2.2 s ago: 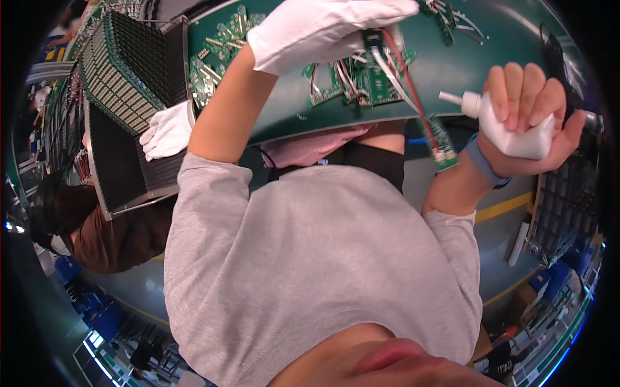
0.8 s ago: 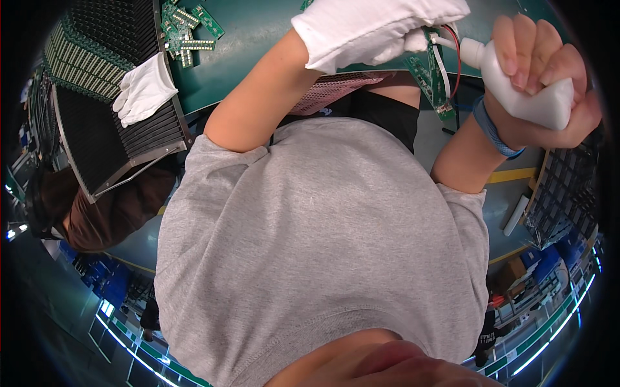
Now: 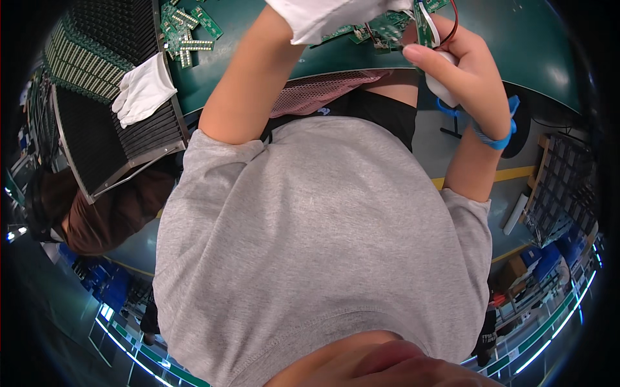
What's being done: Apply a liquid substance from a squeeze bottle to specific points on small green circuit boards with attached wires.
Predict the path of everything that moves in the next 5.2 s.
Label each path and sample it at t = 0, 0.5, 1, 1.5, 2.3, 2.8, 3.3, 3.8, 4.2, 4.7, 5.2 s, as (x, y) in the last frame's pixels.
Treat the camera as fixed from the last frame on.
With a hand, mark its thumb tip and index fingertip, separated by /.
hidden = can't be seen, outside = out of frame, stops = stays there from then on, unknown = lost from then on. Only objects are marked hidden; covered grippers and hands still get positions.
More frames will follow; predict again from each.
white squeeze bottle: (441, 82) (475, 73) (524, 105) (518, 74) (491, 61) (547, 123) (521, 131) (506, 118) (498, 123) (500, 118) (520, 115)
green circuit board assembly with wires: (428, 21) (470, 26) (411, 19) (436, 67) (437, 72) (445, 37) hidden hidden hidden hidden hidden
green circuit board assembly with wires: hidden hidden hidden hidden hidden hidden hidden outside outside hidden (379, 23)
left hand: outside outside/(445, 22) outside/(422, 7) (464, 31)/(455, 56) (448, 36)/(443, 54) outside/(432, 24) unknown
right hand: (418, 51)/(412, 29) (522, 36)/(491, 39) (578, 88)/(536, 94) unknown

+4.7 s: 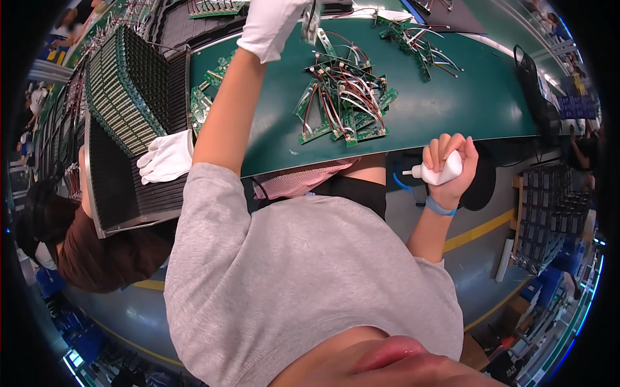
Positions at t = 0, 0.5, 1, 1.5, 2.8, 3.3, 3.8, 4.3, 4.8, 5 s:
white squeeze bottle: (439, 170) (448, 161) (464, 155) (445, 155) (475, 156) (410, 147) (429, 143) (475, 152) (404, 129) (404, 125)
green circuit board assembly with wires: (312, 19) (339, 132) (368, 142) (383, 144) (378, 137) (372, 157) (393, 133) (337, 117) (368, 140) (369, 139)
left hand: outside (355, 61)/(383, 107) (381, 132)/(377, 93) (397, 133)/(401, 110) (387, 130)/(390, 110) (382, 141)/(389, 147) (363, 127)/(376, 134) (337, 90)/(350, 73) (354, 124)/(381, 109) (357, 127)/(385, 106)
right hand: (471, 137)/(452, 160) (492, 129)/(466, 153) (535, 149)/(491, 158) (516, 145)/(469, 156) (530, 160)/(489, 151) (405, 112)/(408, 132) (446, 111)/(429, 126) (519, 132)/(478, 140) (483, 72)/(420, 106) (479, 73)/(418, 106)

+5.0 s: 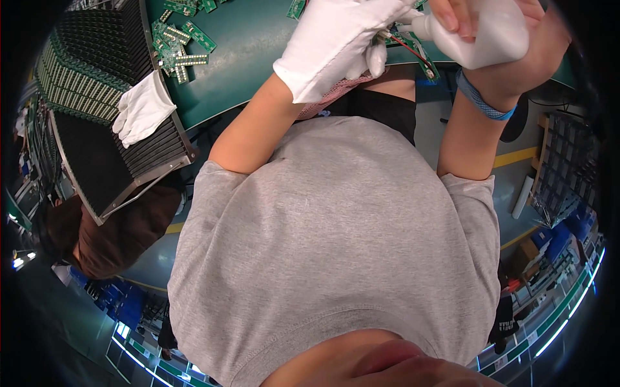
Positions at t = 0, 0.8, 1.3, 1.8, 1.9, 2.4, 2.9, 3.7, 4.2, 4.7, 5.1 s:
white squeeze bottle: (477, 33) (536, 66) (522, 115) (515, 116) (515, 115) (517, 105) (550, 105) (540, 118) (532, 102) (526, 98) (547, 110)
green circuit board assembly with wires: (409, 44) (410, 36) outside hidden hidden hidden hidden hidden hidden hidden hidden
green circuit board assembly with wires: hidden hidden hidden outside outside outside outside (474, 70) (463, 73) stops
left hand: (389, 26)/outside outside unknown

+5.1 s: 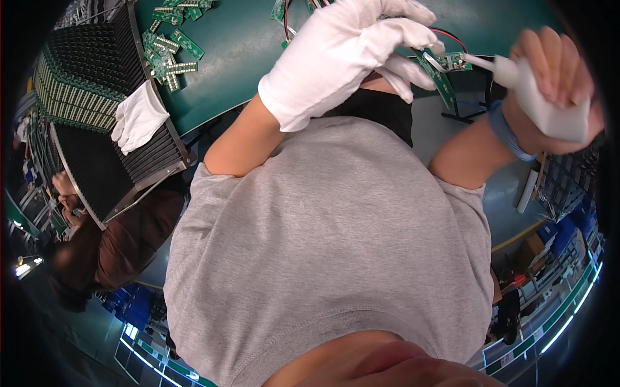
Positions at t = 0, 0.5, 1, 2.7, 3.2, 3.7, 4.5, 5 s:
white squeeze bottle: (544, 100) (440, 98) (457, 99) (478, 105) (440, 108) (536, 81) (520, 104) (515, 96)
green circuit board assembly with wires: (443, 66) (410, 24) (423, 25) (382, 68) (375, 70) (386, 62) hidden hidden
left hand: (419, 22)/(421, 19) outside outside (386, 10)/(397, 10) (395, 26)/(407, 18) outside/(394, 12) unknown
right hand: (589, 110)/(565, 103) (410, 63)/(402, 46) (438, 33)/(436, 59) unknown

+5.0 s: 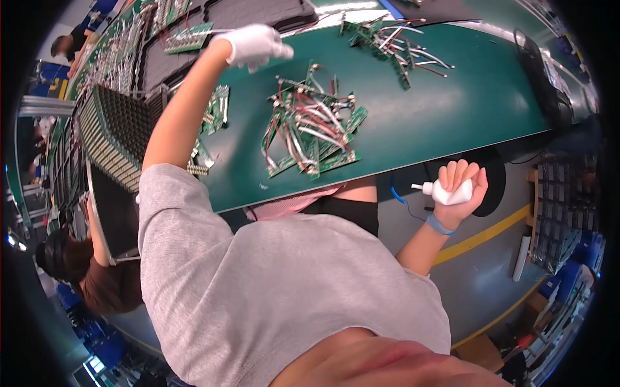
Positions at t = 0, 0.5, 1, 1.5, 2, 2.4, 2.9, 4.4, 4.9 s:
white squeeze bottle: (449, 192) (431, 205) (418, 202) (414, 203) (423, 237) (384, 197) (376, 190) (375, 179) (357, 203)
green circuit board assembly with wires: hidden (292, 89) (261, 83) (293, 124) (329, 171) (342, 193) (346, 190) (364, 141) (315, 140)
tangled pile of wired circuit boards: (313, 128) (313, 128) (286, 103) (276, 110) stops
left hand: (290, 53)/(281, 50) (267, 79)/(268, 77) (217, 49)/(228, 31) (155, 47)/(165, 27) (292, 127)/(292, 113) (308, 150)/(332, 143) (315, 150)/(333, 146) (287, 134)/(308, 124) (272, 116)/(284, 114)
right hand: (483, 167)/(466, 186) (473, 173)/(452, 196) (457, 163)/(439, 191) (453, 163)/(434, 191) (511, 218)/(457, 236) (459, 152)/(411, 186) (457, 131)/(392, 176) (404, 126)/(398, 146) (358, 150)/(355, 189)

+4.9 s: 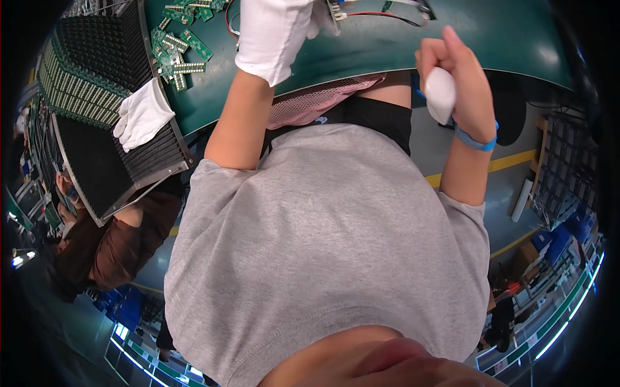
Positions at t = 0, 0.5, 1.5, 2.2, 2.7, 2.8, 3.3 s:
white squeeze bottle: (440, 94) (479, 75) (476, 59) (509, 106) (497, 91) (502, 82) (500, 13)
green circuit board assembly with wires: (373, 12) (393, 56) (398, 63) hidden hidden hidden hidden
left hand: outside (391, 33)/(407, 16) (410, 68)/(412, 20) unknown

